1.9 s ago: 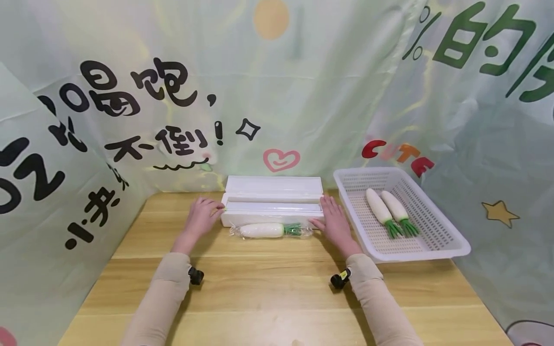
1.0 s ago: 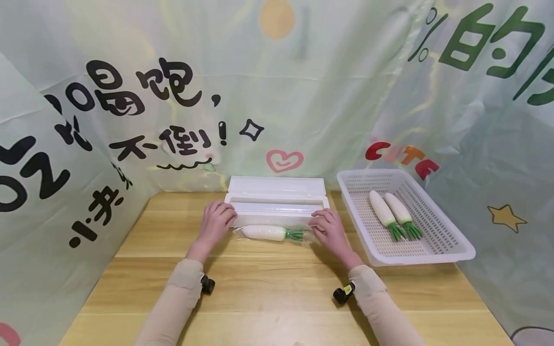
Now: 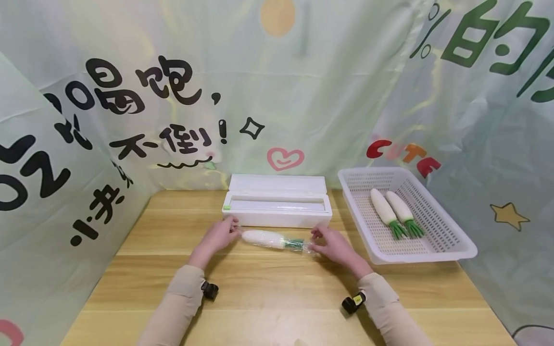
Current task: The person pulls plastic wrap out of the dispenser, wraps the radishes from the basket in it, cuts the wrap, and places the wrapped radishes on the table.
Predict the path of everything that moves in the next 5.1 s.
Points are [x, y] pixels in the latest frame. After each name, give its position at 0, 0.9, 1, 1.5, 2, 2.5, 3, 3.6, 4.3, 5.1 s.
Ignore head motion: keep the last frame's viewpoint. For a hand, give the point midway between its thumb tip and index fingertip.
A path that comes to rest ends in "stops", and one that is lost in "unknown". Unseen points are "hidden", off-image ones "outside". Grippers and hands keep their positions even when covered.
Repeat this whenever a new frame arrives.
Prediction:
white radish with green leaves: [270, 240] [272, 247] [272, 250] [273, 249] [272, 254] [272, 250] [272, 255] [267, 251] [264, 248] [230, 242]
left hand: [244, 230] [246, 247] [246, 250] [246, 250] [243, 255] [244, 252] [241, 257] [241, 251] [239, 248] [212, 249]
right hand: [315, 243] [316, 250] [316, 253] [314, 252] [316, 259] [316, 257] [314, 258] [310, 251] [303, 255] [264, 250]

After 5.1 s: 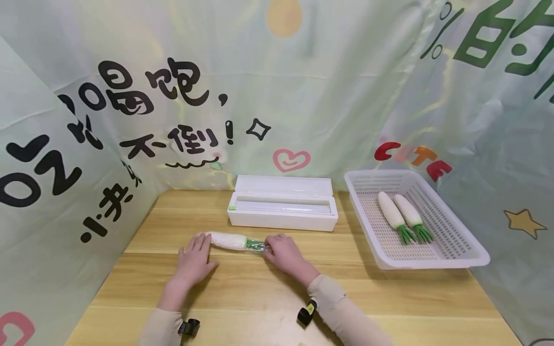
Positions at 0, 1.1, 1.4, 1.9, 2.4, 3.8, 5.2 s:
white radish with green leaves: [235, 242] [185, 233] [179, 232] [173, 231] [174, 230] [169, 230] [169, 230]
left hand: [217, 248] [170, 242] [164, 239] [158, 238] [169, 233] [246, 207] [249, 207]
right hand: [269, 251] [215, 244] [208, 241] [202, 238] [218, 237] [321, 207] [321, 209]

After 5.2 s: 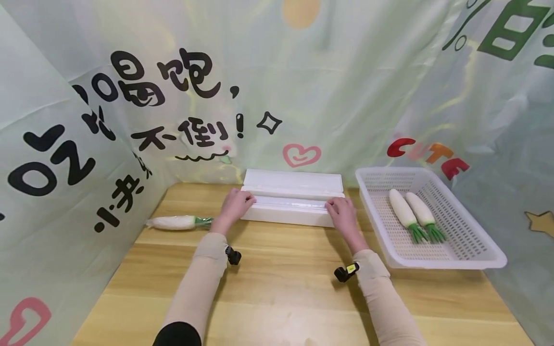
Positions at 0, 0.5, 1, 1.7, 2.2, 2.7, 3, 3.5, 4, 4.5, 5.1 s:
clear plastic wrap sheet: [291, 204] [291, 204] [291, 203] [292, 203] [293, 203] [293, 200] [293, 195] [293, 189] [294, 182] [295, 175] [298, 166]
left hand: [258, 202] [259, 201] [259, 199] [258, 195] [259, 201] [260, 189] [260, 181] [259, 168] [257, 155] [257, 141] [259, 125]
right hand: [331, 206] [332, 205] [332, 204] [335, 201] [336, 200] [336, 193] [338, 185] [340, 171] [343, 158] [348, 145] [355, 130]

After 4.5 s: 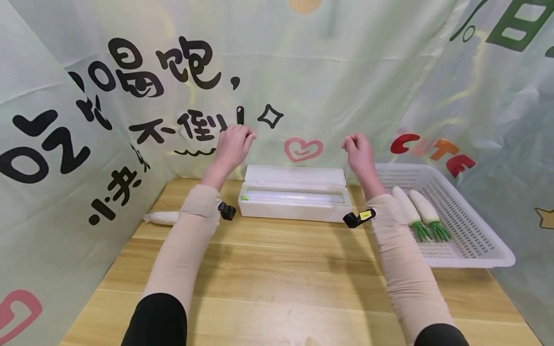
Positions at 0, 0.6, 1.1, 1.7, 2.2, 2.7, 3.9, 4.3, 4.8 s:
clear plastic wrap sheet: [297, 170] [299, 161] [302, 157] [312, 172] [313, 209] [301, 235] [297, 252] stops
left hand: [258, 135] [260, 117] [260, 111] [284, 154] [294, 236] [269, 270] [252, 300] stops
right hand: [352, 139] [359, 123] [366, 116] [384, 142] [392, 187] [371, 262] [359, 304] [370, 301] [401, 267]

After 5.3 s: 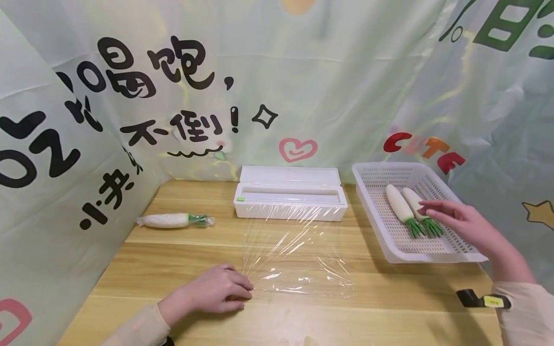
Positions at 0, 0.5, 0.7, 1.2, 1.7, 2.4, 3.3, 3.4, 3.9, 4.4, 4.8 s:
white radish with green leaves: [402, 207] [402, 207] [402, 207] [399, 205] [400, 204] [407, 181] [362, 195] [353, 201] [304, 233] [286, 259] [285, 263]
right hand: [431, 210] [436, 181] [427, 180] [406, 197] [403, 208] [412, 177] [366, 195] [356, 201] [306, 234] [286, 261] [285, 265]

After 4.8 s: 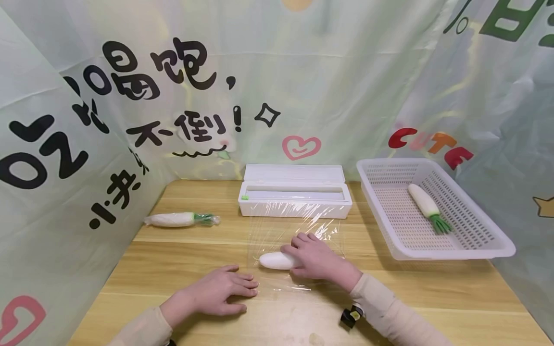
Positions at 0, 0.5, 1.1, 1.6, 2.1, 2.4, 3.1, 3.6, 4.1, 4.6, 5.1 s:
white radish with green leaves: [289, 260] [290, 261] [293, 260] [293, 260] [293, 260] [293, 260] [293, 251] stops
clear plastic wrap sheet: [291, 240] [291, 240] [291, 240] [297, 246] [296, 242] [296, 238] [297, 233] stops
left hand: [256, 303] [258, 299] [258, 298] [257, 290] [257, 275] [257, 262] [257, 238] [258, 242] [251, 240] [279, 251] [291, 258]
right hand: [290, 262] [294, 262] [347, 270] [357, 295] [356, 278] [353, 261] [350, 246] [349, 242] [361, 243] [330, 254] [307, 259]

